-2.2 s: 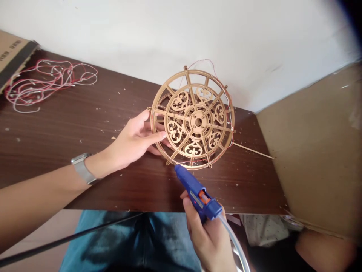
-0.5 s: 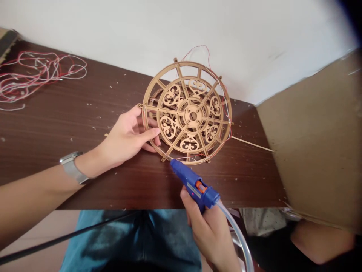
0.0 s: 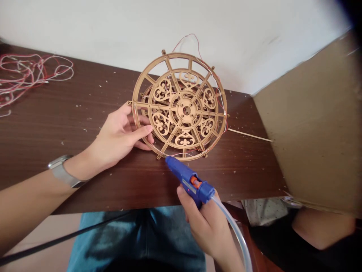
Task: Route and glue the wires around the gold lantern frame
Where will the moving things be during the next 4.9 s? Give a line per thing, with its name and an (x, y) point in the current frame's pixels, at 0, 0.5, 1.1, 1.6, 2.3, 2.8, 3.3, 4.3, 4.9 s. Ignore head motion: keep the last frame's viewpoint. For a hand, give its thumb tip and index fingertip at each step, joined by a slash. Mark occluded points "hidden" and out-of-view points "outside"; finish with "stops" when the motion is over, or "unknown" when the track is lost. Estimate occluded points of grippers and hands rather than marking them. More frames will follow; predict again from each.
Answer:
round gold lantern frame with attached wires: (182, 108) (183, 107) (183, 107) (184, 107) (184, 107) (182, 104) (173, 105) stops
blue hot glue gun: (189, 182) (189, 183) (188, 184) (191, 184) (208, 190) (243, 188) (234, 174) (224, 175) (222, 174)
left hand: (162, 129)/(149, 116) (162, 129)/(151, 112) (161, 129)/(152, 111) (161, 130)/(152, 112) (161, 129)/(151, 114) (158, 127)/(150, 109) (144, 117)/(146, 103) (142, 113)/(143, 106) (142, 111)/(140, 106)
right hand: (180, 185)/(180, 202) (181, 185)/(179, 203) (182, 187)/(183, 205) (183, 187)/(183, 205) (192, 193)/(185, 194) (222, 189)/(212, 182) (221, 180)/(212, 177) (214, 180)/(206, 180) (214, 177)/(208, 181)

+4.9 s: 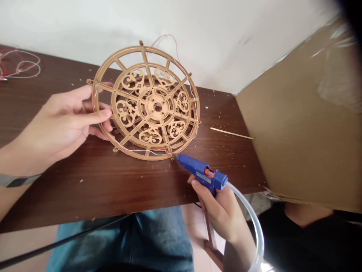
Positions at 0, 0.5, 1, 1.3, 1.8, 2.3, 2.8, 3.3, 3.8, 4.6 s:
left hand: (115, 114)/(113, 109) (117, 115)/(119, 99) (119, 118)/(120, 94) (117, 116)/(120, 96) (114, 114)/(110, 109) (115, 115)/(113, 107) (114, 114)/(113, 105) (113, 115)/(117, 96) (115, 115)/(119, 92) (114, 116)/(116, 95)
right hand: (195, 179)/(191, 182) (196, 185)/(190, 182) (196, 184)/(191, 183) (195, 184)/(189, 183) (195, 183)/(193, 192) (195, 183)/(200, 199) (194, 183)/(200, 200) (194, 182)/(200, 200) (194, 182)/(201, 202) (194, 186)/(193, 193)

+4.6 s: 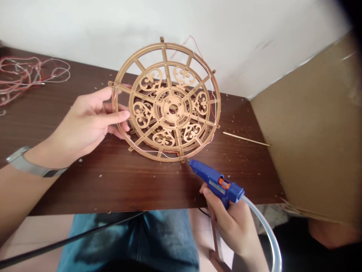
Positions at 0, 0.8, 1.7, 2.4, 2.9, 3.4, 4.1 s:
round gold lantern frame with attached wires: (168, 104) (167, 104) (166, 104) (166, 104) (165, 107) (169, 113) (183, 128)
blue hot glue gun: (217, 184) (223, 184) (217, 183) (215, 184) (281, 188) (298, 138) (275, 132)
left hand: (133, 116)/(135, 96) (134, 114)/(131, 107) (133, 115)/(131, 108) (132, 113)/(131, 107) (132, 114)/(129, 108) (131, 117)/(130, 103) (137, 123)/(144, 109)
right hand: (205, 189)/(203, 196) (210, 190)/(203, 188) (205, 191)/(201, 190) (204, 191)/(200, 190) (253, 189)/(232, 176) (261, 138)/(266, 144) (237, 134)/(251, 133)

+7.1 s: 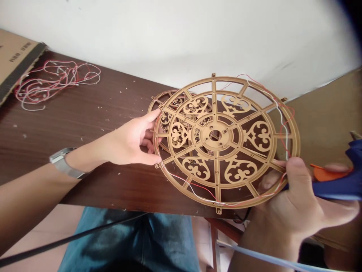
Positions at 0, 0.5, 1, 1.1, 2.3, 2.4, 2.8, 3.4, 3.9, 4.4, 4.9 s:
round gold lantern frame with attached wires: (222, 139) (221, 139) (222, 138) (223, 138) (201, 91) (193, 80) (198, 112) (208, 115) (205, 117) (205, 117) (211, 116)
blue hot glue gun: (348, 181) (338, 189) (347, 178) (350, 175) (303, 178) (308, 177) (292, 155) (282, 160) (285, 160) (286, 161) (284, 164)
left hand: (163, 161)/(177, 119) (162, 165)/(177, 124) (160, 165)/(176, 118) (163, 149)/(176, 117) (164, 113)/(171, 105) (154, 105)/(160, 97) (152, 112)/(160, 101) (160, 115)/(175, 119) (203, 170)/(189, 145) (200, 170)/(184, 138) (165, 137)/(168, 139)
right hand: (284, 161)/(325, 171) (290, 167)/(323, 177) unknown

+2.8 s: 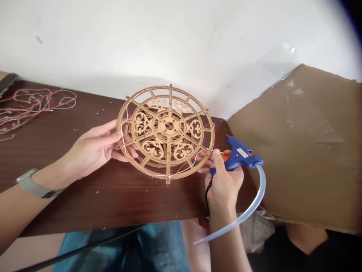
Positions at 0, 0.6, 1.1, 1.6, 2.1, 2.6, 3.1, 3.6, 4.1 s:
round gold lantern frame with attached wires: (167, 129) (175, 131) (174, 132) (174, 132) (178, 131) (176, 128) (178, 128) (173, 132) (173, 134)
blue hot glue gun: (239, 155) (235, 159) (236, 160) (237, 160) (237, 163) (238, 161) (243, 162) (239, 160) (239, 160)
left hand: (127, 133)/(135, 122) (130, 137)/(148, 137) (173, 177)/(164, 157) (172, 178)/(159, 151) (138, 154)/(144, 154) (180, 178)/(172, 177) (179, 173)/(174, 176) (162, 184)/(168, 184) (167, 180)/(174, 183)
right hand: (214, 148)/(220, 151) (210, 153)/(219, 155) (210, 152)/(219, 155) (210, 154)/(220, 155) (210, 157)/(221, 158) (212, 156)/(222, 157) (215, 155)/(222, 157) (213, 154)/(221, 156) (211, 153)/(221, 156)

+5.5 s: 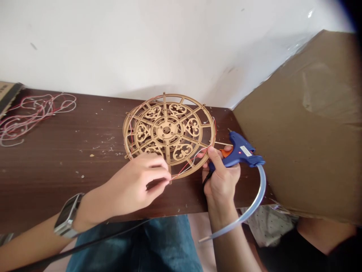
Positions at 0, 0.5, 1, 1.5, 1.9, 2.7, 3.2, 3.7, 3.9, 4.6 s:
left hand: (169, 177)/(172, 185) (167, 175)/(174, 177) (168, 178)/(175, 183) (165, 172)/(169, 179) (164, 172)/(166, 177) (165, 172)/(168, 179) (164, 172)/(167, 181) (165, 175)/(165, 183) (162, 176)/(168, 178) (149, 190)/(157, 188)

